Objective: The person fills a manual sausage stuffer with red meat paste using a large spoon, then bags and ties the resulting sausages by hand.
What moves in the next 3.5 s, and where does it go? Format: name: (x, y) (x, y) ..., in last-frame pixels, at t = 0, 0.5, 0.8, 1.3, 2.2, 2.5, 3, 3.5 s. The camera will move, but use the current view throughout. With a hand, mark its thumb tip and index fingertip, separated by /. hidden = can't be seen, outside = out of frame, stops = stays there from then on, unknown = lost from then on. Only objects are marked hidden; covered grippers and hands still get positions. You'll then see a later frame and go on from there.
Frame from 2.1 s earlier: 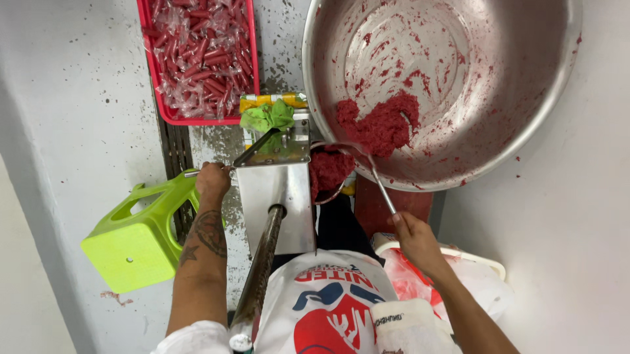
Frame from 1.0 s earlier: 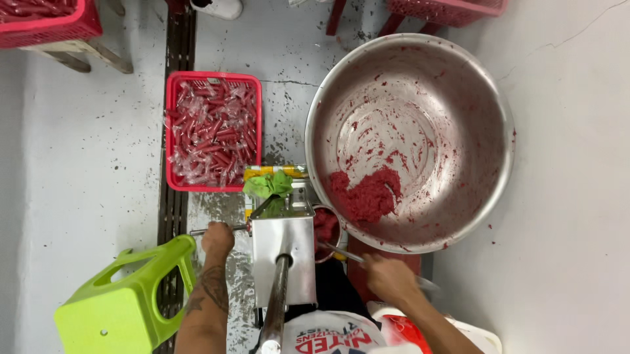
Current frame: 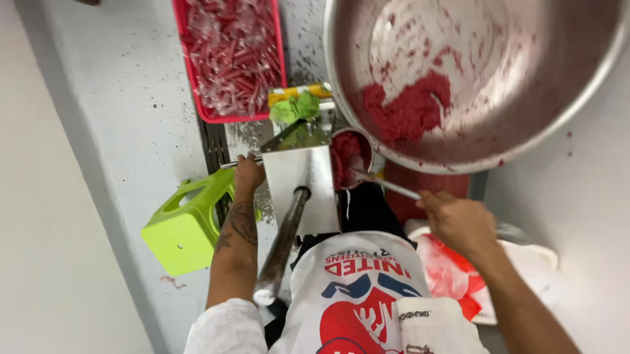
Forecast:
large metal spoon: (397, 188) (413, 182) (410, 192) (408, 194) (404, 149) (412, 184) (407, 192) (433, 191)
left hand: (261, 167)/(255, 161) (254, 166)/(248, 164) (253, 166)/(246, 161) (257, 169)/(253, 167) (258, 169)/(258, 161) (265, 166)/(257, 163) (266, 167)/(256, 161) (260, 182)/(257, 155)
right hand: (426, 213)/(425, 202) (430, 199)/(420, 185) (424, 205)/(421, 196) (433, 232)/(429, 223) (414, 158)/(408, 165) (428, 216)/(421, 212) (429, 229)/(420, 211) (455, 231)/(449, 216)

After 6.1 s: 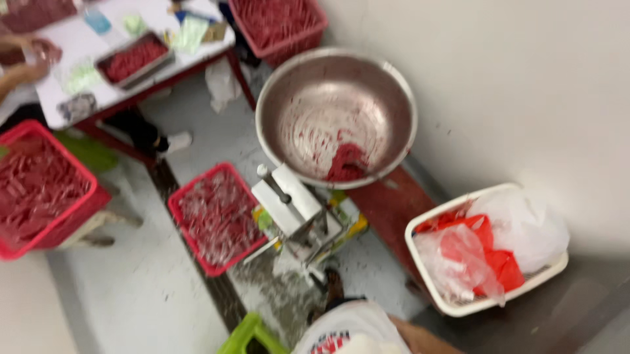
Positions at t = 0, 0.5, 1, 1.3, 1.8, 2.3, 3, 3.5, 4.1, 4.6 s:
lime green plastic stool: (253, 337) (251, 334) (250, 331) (250, 330) (239, 344) (254, 330) outside outside outside outside
bundle of white plastic sausage casings: hidden hidden hidden hidden hidden hidden hidden hidden (513, 252) (516, 271)
red plastic bag: (482, 251) (482, 251) (482, 251) (482, 251) (482, 251) (478, 255) (463, 244) (481, 250) (483, 240) (483, 240)
small clear plastic bag: (458, 262) (458, 262) (458, 262) (458, 262) (435, 269) (448, 260) stops
right hand: (373, 322)/(370, 339) (353, 312)/(354, 306) (378, 352)/outside (462, 287)/(467, 280) (433, 307)/(427, 299) (482, 277)/(480, 271) (467, 260)/(466, 262) (506, 264)/(510, 266) (551, 266)/(548, 266) (545, 271)/(550, 274)

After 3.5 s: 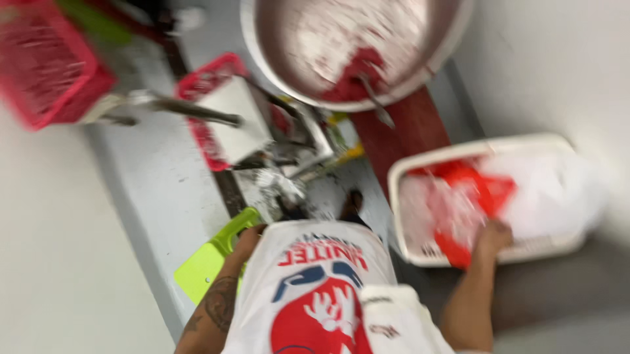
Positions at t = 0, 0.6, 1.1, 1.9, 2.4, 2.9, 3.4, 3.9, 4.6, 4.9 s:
bundle of white plastic sausage casings: hidden (498, 212) (492, 231) (421, 175) (381, 190) (334, 197) (293, 222) (224, 218) (178, 202) (162, 179)
left hand: (272, 232)/(271, 226) (296, 216)/(296, 208) (350, 227)/(351, 213) (414, 200)/(410, 186) (386, 226)/(402, 217) (336, 225)/(346, 223) (268, 239)/(282, 236) (193, 248)/(200, 211) (176, 207)/(172, 208) (157, 192)/(160, 188)
right hand: (493, 217)/(498, 220) (534, 237)/(531, 235) (525, 239)/(529, 243) (432, 184)/(423, 175) (367, 233)/(383, 173) (343, 226)/(334, 200) (289, 237)/(286, 224) (242, 228)/(247, 221) (190, 200)/(198, 204) (219, 198)/(226, 200)

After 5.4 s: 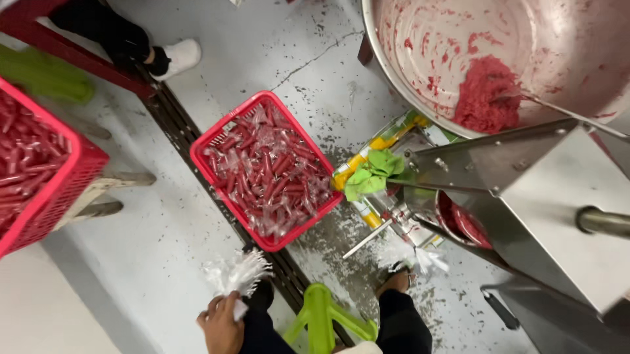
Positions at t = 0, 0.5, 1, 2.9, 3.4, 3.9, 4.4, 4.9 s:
lime green plastic stool: (323, 321) (330, 301) (335, 275) hidden hidden (330, 301) stops
bundle of white plastic sausage casings: (239, 278) (249, 258) (255, 243) (352, 253) (266, 216) (184, 242) (286, 325) (360, 333)
left hand: (242, 329)/(240, 298) (249, 308)/(251, 280) (258, 275)/(259, 255) (355, 237)/(349, 215) (261, 198)/(241, 179) (190, 246)/(183, 239) (279, 311)/(279, 298) (336, 307)/(336, 306)
right hand: (406, 269)/(396, 271) (332, 305)/(338, 309) (338, 286)/(351, 291) (480, 335)/(497, 317) unknown

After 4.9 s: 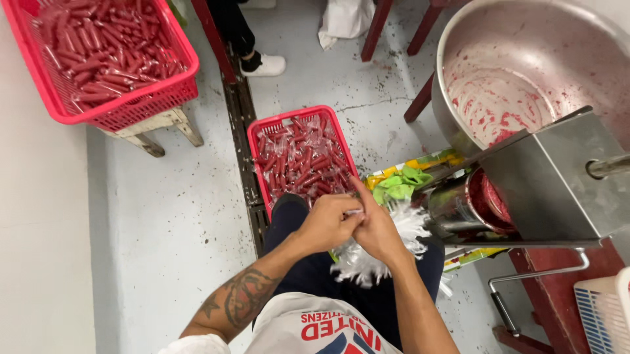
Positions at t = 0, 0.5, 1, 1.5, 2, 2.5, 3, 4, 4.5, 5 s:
bundle of white plastic sausage casings: (377, 246) (379, 274) (380, 263) (381, 247) (403, 252) (396, 252) (408, 285) (415, 247) (413, 238) (409, 237)
left hand: (364, 216)/(364, 216) (365, 243)/(369, 244) (369, 244)/(364, 241) (363, 202)/(361, 197) (399, 238)/(397, 227) (390, 219)/(391, 207) (390, 268)/(394, 257) (413, 227)/(412, 222) (409, 214)/(406, 212) (411, 211)/(415, 208)
right hand: (348, 227)/(352, 175) (367, 259)/(376, 262) (371, 248)/(377, 248) (375, 237)/(382, 241) (391, 236)/(399, 242) (395, 230)/(395, 239) (401, 270)/(406, 272) (408, 246)/(411, 241) (408, 242)/(415, 227) (406, 242)/(411, 229)

